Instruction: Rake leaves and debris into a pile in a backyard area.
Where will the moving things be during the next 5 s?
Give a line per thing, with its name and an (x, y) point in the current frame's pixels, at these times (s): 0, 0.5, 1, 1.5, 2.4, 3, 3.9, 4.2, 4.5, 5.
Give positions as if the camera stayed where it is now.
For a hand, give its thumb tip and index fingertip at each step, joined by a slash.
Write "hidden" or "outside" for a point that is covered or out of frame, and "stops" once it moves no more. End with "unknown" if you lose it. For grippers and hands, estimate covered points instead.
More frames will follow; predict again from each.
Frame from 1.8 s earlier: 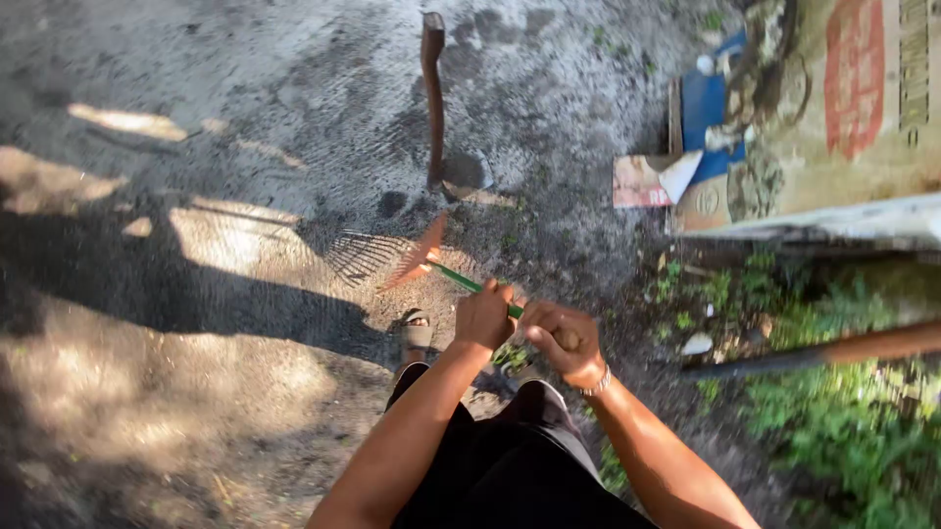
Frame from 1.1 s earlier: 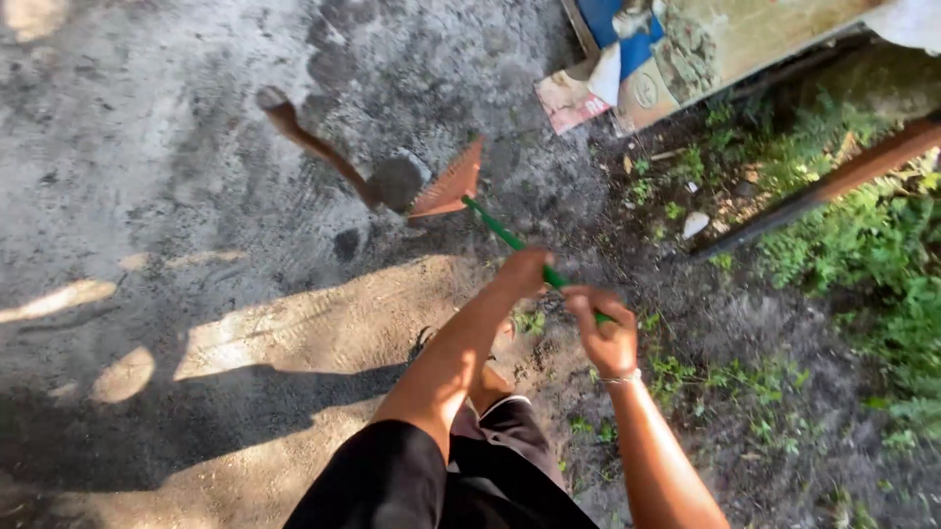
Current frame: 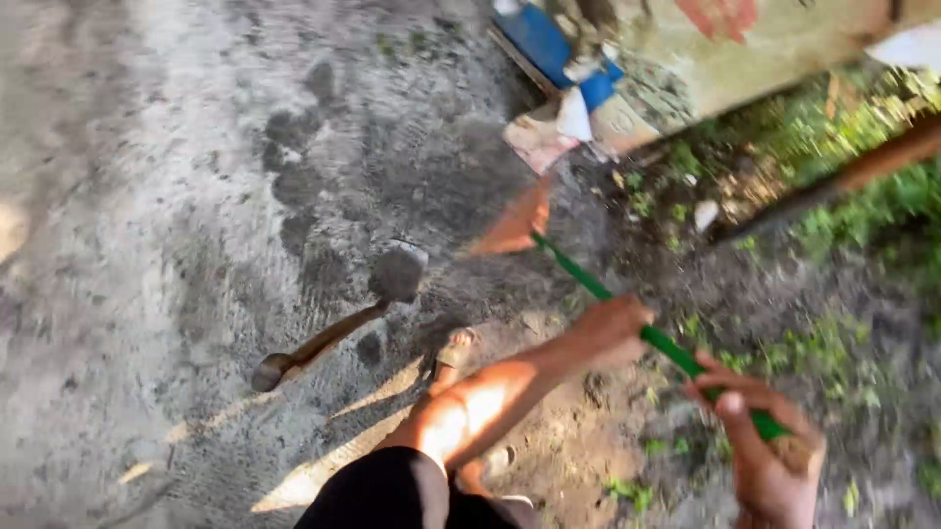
orange leaf rake with green handle: (570, 267) (623, 357) (675, 463) (677, 439) outside outside outside (887, 485) outside outside
left hand: (639, 341)/(640, 337) (645, 424)/(638, 411) outside outside outside outside outside (825, 518)/(818, 508) outside outside
right hand: (729, 397)/(717, 397) (755, 520)/(743, 512) outside outside outside outside outside outside outside outside

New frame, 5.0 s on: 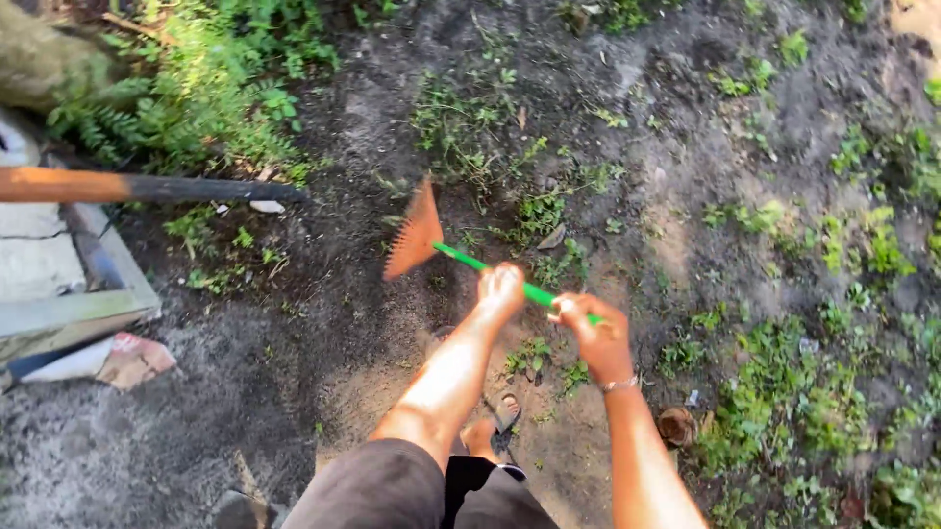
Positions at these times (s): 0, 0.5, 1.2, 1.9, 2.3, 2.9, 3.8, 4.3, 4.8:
orange leaf rake with green handle: (462, 257) (658, 275) (598, 391) (673, 416) (887, 411) (653, 313) (820, 215) (719, 181) (845, 112)
left hand: (527, 282)/(522, 277) (716, 341)/(712, 335) (614, 397)/(611, 393) (699, 423)/(691, 419) (877, 448)/(879, 433) (686, 323)/(668, 316) (824, 270)/(815, 258) (736, 230)/(726, 224) (895, 157)/(883, 148)
right hand: (566, 307)/(560, 313) (898, 423)/(875, 456) (749, 465)/(743, 470) (843, 495)/(829, 483) outside (772, 361)/(761, 357) (931, 240)/(922, 248) (859, 209)/(848, 209) outside

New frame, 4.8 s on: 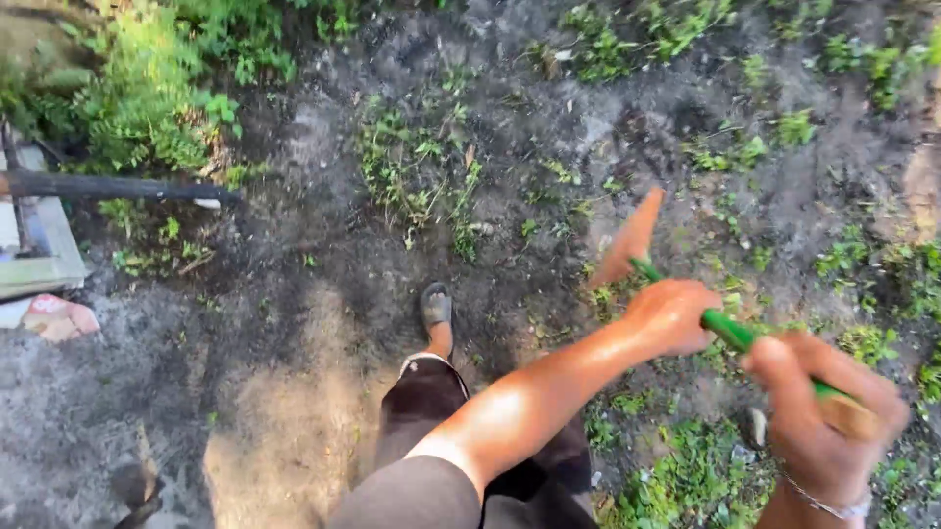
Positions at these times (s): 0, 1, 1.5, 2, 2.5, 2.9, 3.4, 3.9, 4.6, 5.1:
orange leaf rake with green handle: (648, 273) (544, 216) (537, 215) (550, 174) (398, 187) (503, 201) (440, 169) (618, 198) (451, 154) (483, 87)
left hand: (722, 329)/(716, 313) (467, 248)/(472, 261) (476, 259)/(479, 254) (584, 231)/(570, 186) (495, 214)/(485, 193) (580, 244)/(589, 198) (515, 262)/(528, 237) (444, 263)/(433, 273) (530, 198)/(521, 188) (582, 149)/(570, 149)
right hand: (769, 341)/(762, 365) (567, 238)/(565, 239) (554, 231)/(555, 231) (697, 287)/(689, 289) (516, 227)/(505, 232) (556, 238)/(551, 244) (534, 283)/(527, 244) (740, 215)/(719, 206) (555, 197)/(538, 191) (611, 169)/(592, 130)

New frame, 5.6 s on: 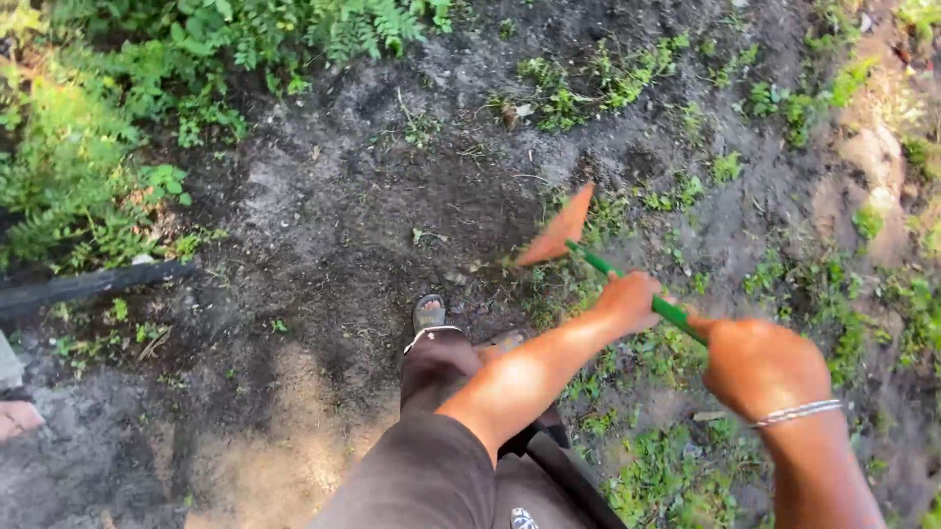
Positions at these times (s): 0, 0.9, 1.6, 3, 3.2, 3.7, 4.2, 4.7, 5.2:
orange leaf rake with green handle: (593, 260) (672, 283) (614, 284) (678, 353) (758, 355) (702, 324) (689, 317) (829, 225) (880, 142)
left hand: (665, 314)/(655, 305) (736, 357)/(732, 342) (682, 352)/(680, 334) (715, 396)/(712, 390) (791, 412)/(787, 408) (723, 388)/(727, 378) (695, 384)/(698, 375) (833, 318)/(839, 304) outside
right hand: (729, 358)/(689, 321) (833, 427)/(822, 383) (757, 432)/(735, 383) (785, 427)/(783, 434) (870, 471)/(877, 484) (808, 451)/(790, 421) (775, 447)/(760, 414) (919, 407)/(911, 364) (939, 312)/outside

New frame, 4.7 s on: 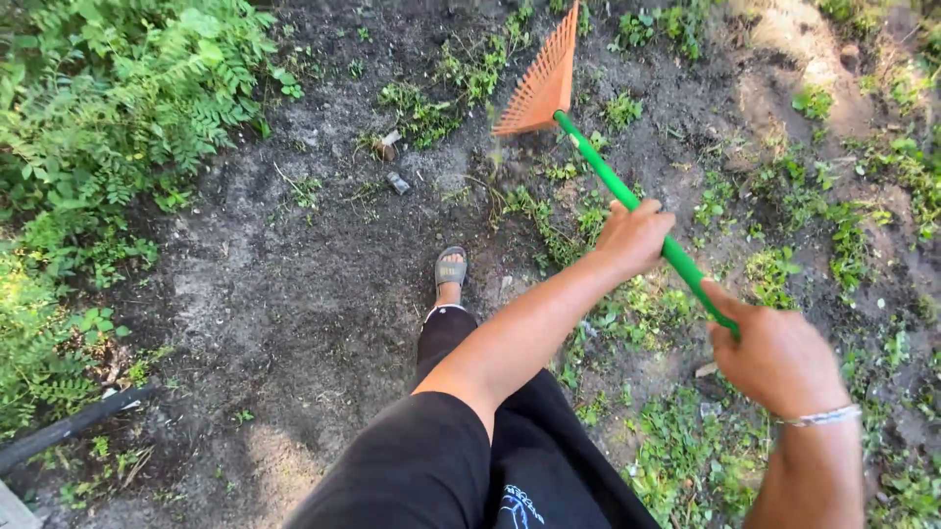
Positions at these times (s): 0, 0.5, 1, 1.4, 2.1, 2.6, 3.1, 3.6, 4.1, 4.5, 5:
orange leaf rake with green handle: (597, 163) (598, 63) outside outside outside (531, 139) (306, 134) (347, 111) (400, 114) (481, 31) (565, 87)
tangle of weed stems: hidden (514, 212) (593, 233) (597, 243) hidden hidden hidden hidden hidden hidden hidden
left hand: (660, 252)/(660, 237) outside unknown
right hand: (720, 335)/(707, 287) (723, 218)/(726, 181) (625, 217)/(628, 215) (618, 233)/(616, 234) (694, 209)/(711, 208) (673, 69)/(668, 57) (401, 137)/(396, 140) (392, 120)/(398, 119) (404, 122)/(412, 122) (522, 44)/(530, 58) (602, 120)/(605, 124)

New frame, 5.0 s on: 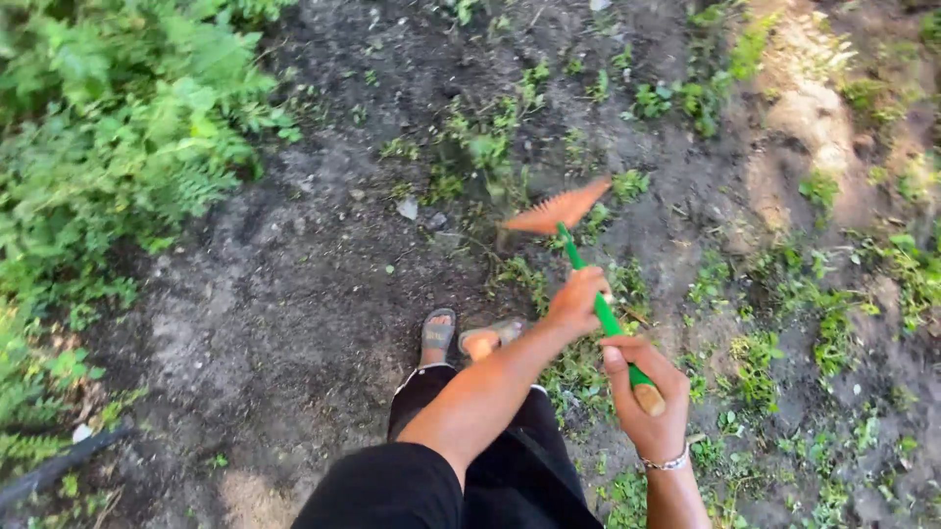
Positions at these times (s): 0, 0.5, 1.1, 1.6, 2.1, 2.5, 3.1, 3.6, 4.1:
orange leaf rake with green handle: (573, 254) (662, 219) (596, 200) (602, 187) (556, 232) (489, 283) (363, 289) (410, 224) (462, 174)
brown stone-like lump with leafy bits: hidden (533, 170) (499, 185) (506, 171) (516, 212) (331, 209) (59, 233) hidden hidden
left hand: (604, 311)/(604, 294) (570, 257)/(568, 254) (503, 191)/(488, 188) (514, 183)/(503, 185) (517, 223)/(517, 216) (313, 212)/(346, 213) (224, 242)/(251, 235) (402, 267)/(404, 274) (539, 209)/(547, 193)
right hand: (609, 351)/(611, 354) (726, 265)/(726, 267) (612, 202)/(610, 208) (615, 188)/(614, 191) (538, 225)/(540, 218) (496, 282)/(499, 276) (353, 270)/(365, 262) (412, 187)/(423, 189) (550, 214)/(555, 200)

